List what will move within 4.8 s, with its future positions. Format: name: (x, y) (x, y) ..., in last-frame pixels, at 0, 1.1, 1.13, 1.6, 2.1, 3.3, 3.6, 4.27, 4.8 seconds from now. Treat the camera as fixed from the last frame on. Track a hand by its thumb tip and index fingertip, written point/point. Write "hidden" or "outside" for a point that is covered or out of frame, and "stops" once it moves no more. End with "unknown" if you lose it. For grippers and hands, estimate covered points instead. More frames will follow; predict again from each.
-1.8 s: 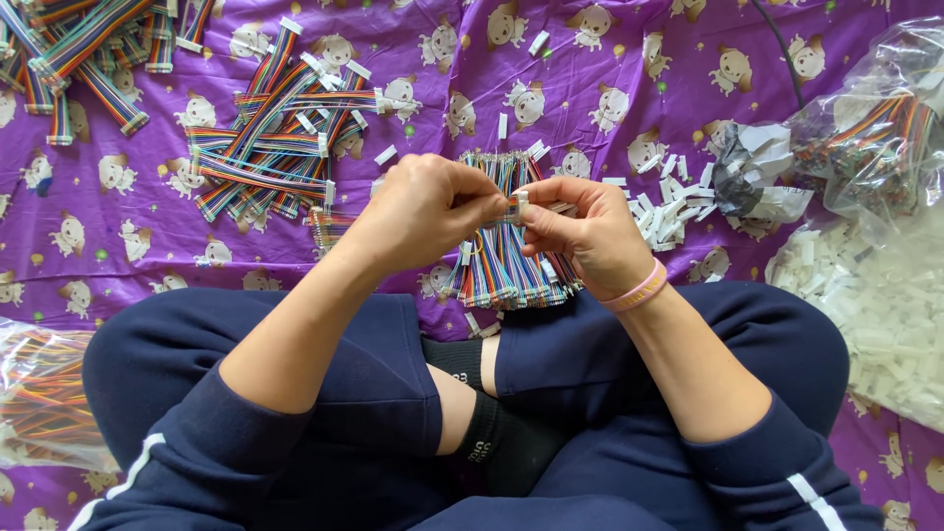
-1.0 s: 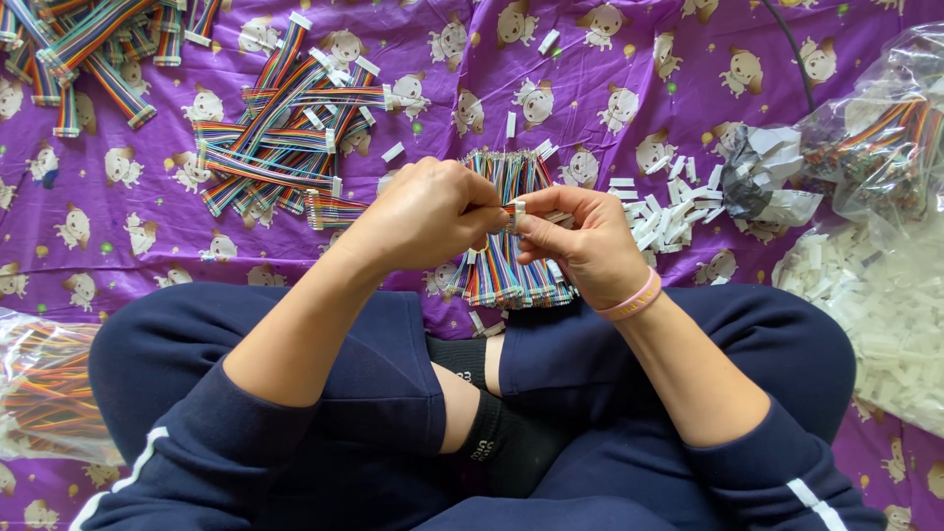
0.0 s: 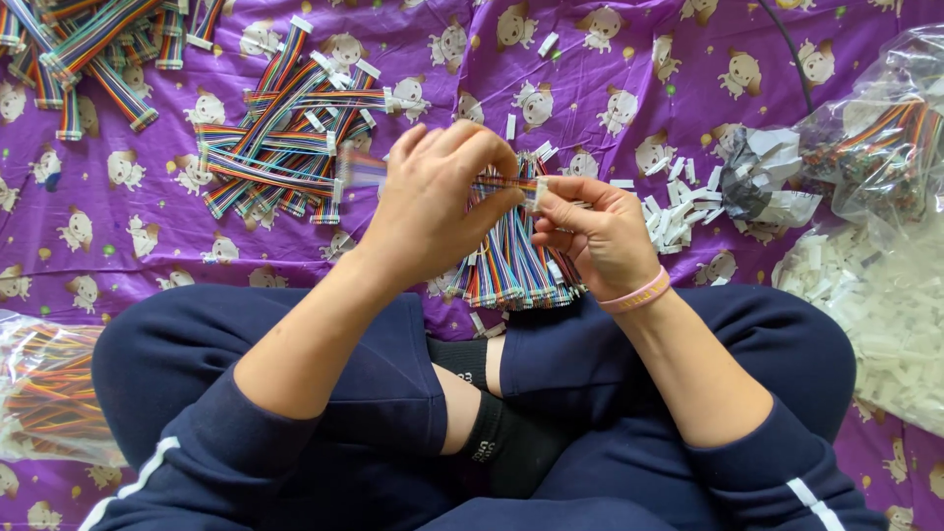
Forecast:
rainbow ribbon cable: (440, 180) (439, 185) (440, 185) (263, 164) stops
rainbow ribbon cable: hidden hidden hidden hidden (559, 217) (482, 135) (459, 179) (502, 265) (502, 266)
white plastic connector: (540, 193) (539, 194) (538, 194) (319, 122) stops
left hand: (514, 204)/(507, 191) (508, 203)/(516, 190) (510, 203)/(513, 195) (419, 173)/(424, 134) (533, 210)/(509, 255) (491, 123)/(517, 128) (493, 134)/(513, 138) (554, 235)/(564, 237) (556, 242)/(566, 239)
right hand: (544, 196)/(540, 188) (543, 200)/(539, 190) (542, 200)/(538, 191) (527, 288)/(557, 288) (591, 249)/(602, 270) (500, 259)/(517, 278) (526, 225)/(524, 252) (553, 201)/(555, 210) (549, 208)/(547, 206)

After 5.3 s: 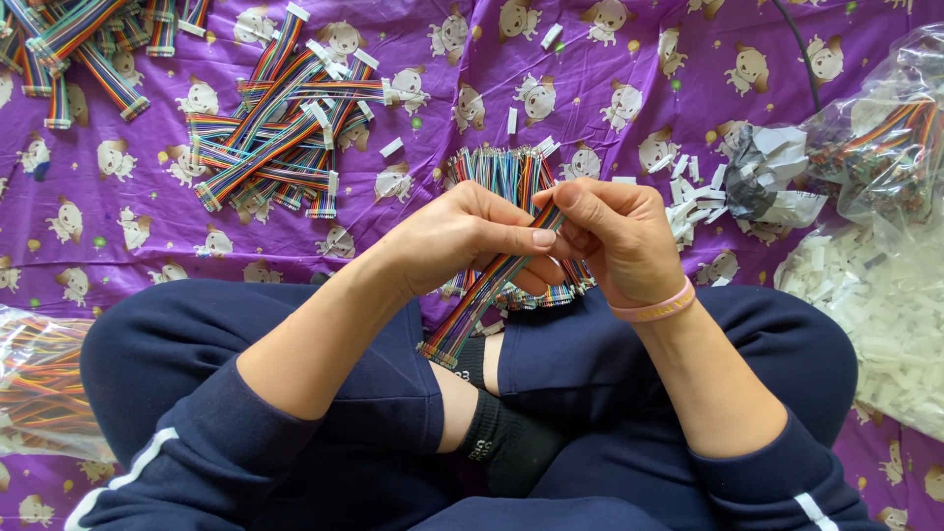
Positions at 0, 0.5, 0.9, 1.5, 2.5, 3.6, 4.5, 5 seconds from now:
rainbow ribbon cable: (499, 273) (486, 266) (480, 267) (482, 258) (451, 261) (443, 258) stops
left hand: (556, 245)/(565, 250) (552, 216)/(564, 221) (552, 221)/(562, 228) (555, 217)/(562, 224) (526, 254)/(537, 250) (513, 256)/(515, 261) (508, 252)/(507, 262) (504, 251)/(506, 266)
right hand: (562, 186)/(551, 206) (565, 179)/(556, 198) (566, 182)/(550, 191) (564, 175)/(547, 186) (542, 226)/(522, 210) (550, 232)/(529, 208) stops

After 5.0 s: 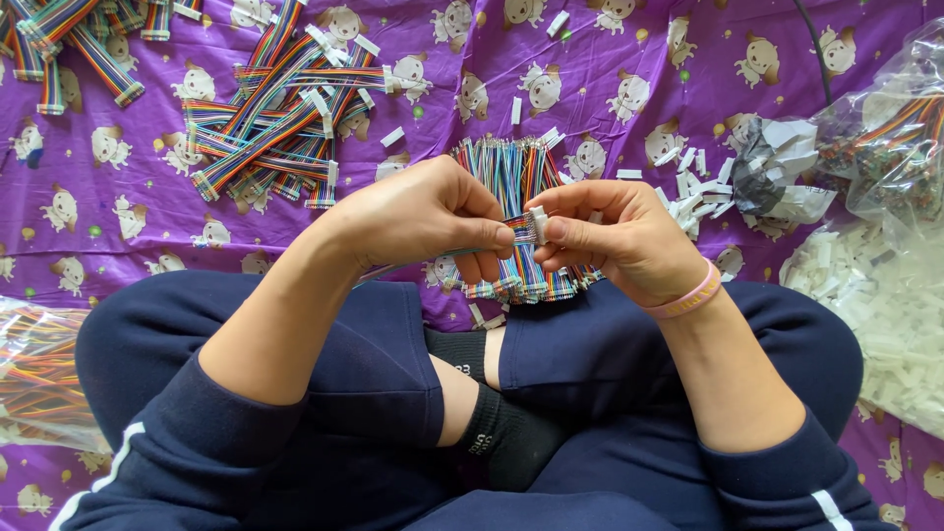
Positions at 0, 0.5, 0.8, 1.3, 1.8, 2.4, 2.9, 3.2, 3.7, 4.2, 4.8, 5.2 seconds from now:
rainbow ribbon cable: (443, 246) (437, 245) (429, 240) (429, 234) (443, 230) (444, 229) (427, 225) (430, 226) (434, 230) (435, 223) (425, 213) (431, 222)
white plastic connector: (538, 226) (534, 226) (531, 220) (526, 211) (541, 207) (543, 211) (532, 212) (532, 210) (535, 215) (535, 211) (534, 201) (532, 194)
left hand: (507, 244)/(508, 259) (503, 241)/(504, 261) (503, 228)/(500, 259) (514, 225)/(506, 250) (508, 190)/(505, 214) (510, 198)/(512, 222) (511, 205)/(505, 233) (517, 210)/(512, 238) (507, 200)/(502, 217) (516, 194)/(510, 214) (508, 207)/(501, 223) (509, 209)/(506, 227)
right hand: (549, 231)/(538, 205) (544, 228)/(535, 206) (535, 223)/(531, 201) (527, 218)/(526, 201) (549, 208)/(542, 191) (551, 212)/(544, 193) (532, 214)/(531, 198) (530, 211)/(528, 198) (539, 216)/(530, 200) (539, 211)/(532, 195) (537, 204)/(533, 189) (538, 198)/(531, 182)

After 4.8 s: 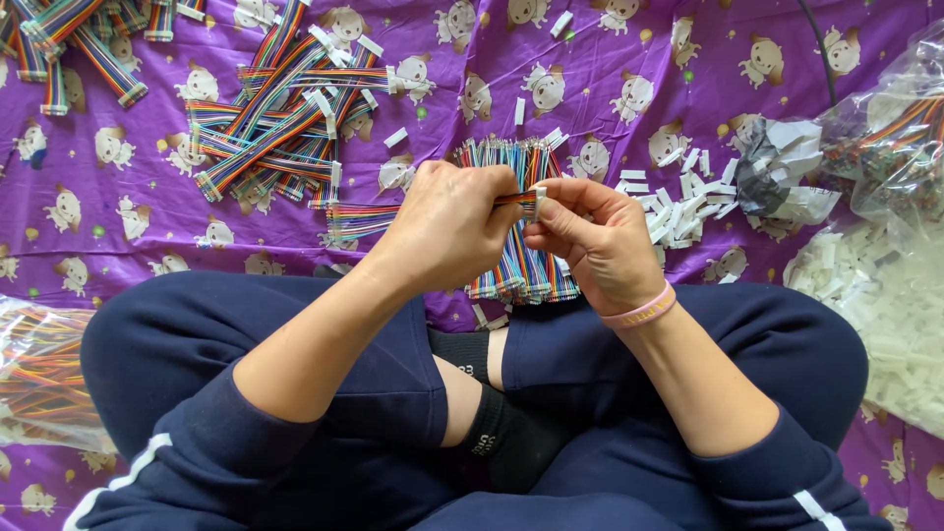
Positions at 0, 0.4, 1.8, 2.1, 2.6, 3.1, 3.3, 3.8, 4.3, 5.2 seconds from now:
rainbow ribbon cable: (432, 214) (437, 223) (361, 163) (239, 121) (256, 119) stops
rainbow ribbon cable: hidden hidden hidden hidden (509, 106) (507, 105) (517, 96) (460, 140) (508, 261) (483, 261)
white plastic connector: (322, 102) (322, 102) (470, 158) (413, 154) (321, 147) stops
left hand: (513, 207)/(505, 224) (515, 209)/(511, 228) (431, 151)/(427, 162) (415, 148)/(410, 94) (527, 191)/(518, 215) (538, 173)/(552, 186) (543, 188)/(555, 197) (456, 80)/(484, 77) (566, 230)/(575, 234) (559, 212)/(570, 214)
right hand: (542, 204)/(538, 189) (543, 198)/(536, 182) (534, 205)/(525, 207) (491, 287)/(524, 273) (549, 206)/(544, 209) (518, 223)/(521, 245) (520, 221)/(522, 238) (485, 264)/(513, 295) (578, 179)/(571, 200) (570, 176)/(552, 179)

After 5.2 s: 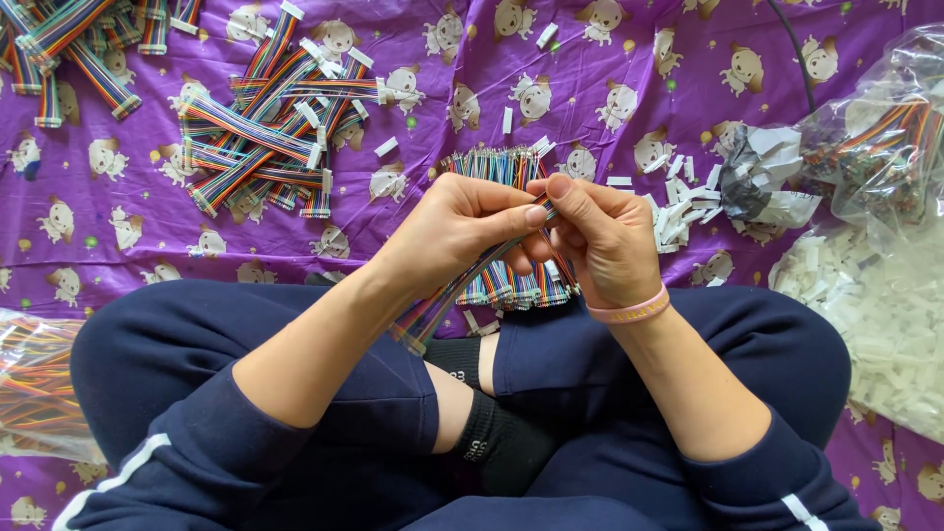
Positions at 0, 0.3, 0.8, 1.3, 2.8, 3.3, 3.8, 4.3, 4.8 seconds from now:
rainbow ribbon cable: (472, 267) (472, 265) (468, 262) (464, 259) (436, 252) (436, 253) (435, 251) stops
left hand: (545, 218)/(557, 220) (539, 221)/(550, 218) (540, 221)/(549, 220) (535, 225)/(546, 224) (492, 251)/(497, 250) (491, 248)/(499, 248) stops
right hand: (556, 183)/(539, 186) (555, 183)/(543, 190) (558, 181)/(542, 187) (555, 180)/(539, 194) (536, 231)/(524, 208) (539, 229)/(525, 209) (537, 228)/(525, 207) (536, 226)/(522, 205) (529, 235)/(518, 208)

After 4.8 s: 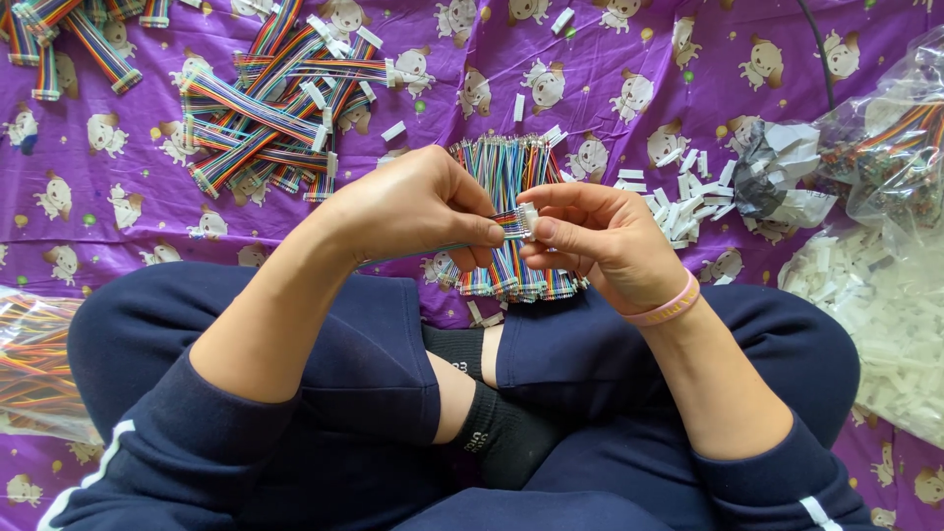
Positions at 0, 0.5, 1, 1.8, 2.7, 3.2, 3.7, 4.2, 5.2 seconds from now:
rainbow ribbon cable: (435, 240) (409, 243) (427, 255) (432, 256) (424, 254) (419, 248) (411, 234) (410, 232) (406, 225)
left hand: (496, 235)/(503, 240) (496, 236)/(496, 252) (498, 251)/(498, 263) (502, 264)/(500, 276) (498, 253)/(488, 277) (502, 246)/(491, 273) (500, 217)/(498, 244) (504, 216)/(495, 247) (506, 222)/(500, 247)
right hand: (538, 226)/(528, 199) (526, 227)/(521, 200) (530, 234)/(523, 206) (533, 240)/(523, 212) (529, 238)/(519, 210) (525, 233)/(517, 208) (528, 218)/(525, 194) (525, 214)/(523, 193) (519, 226)/(518, 205)

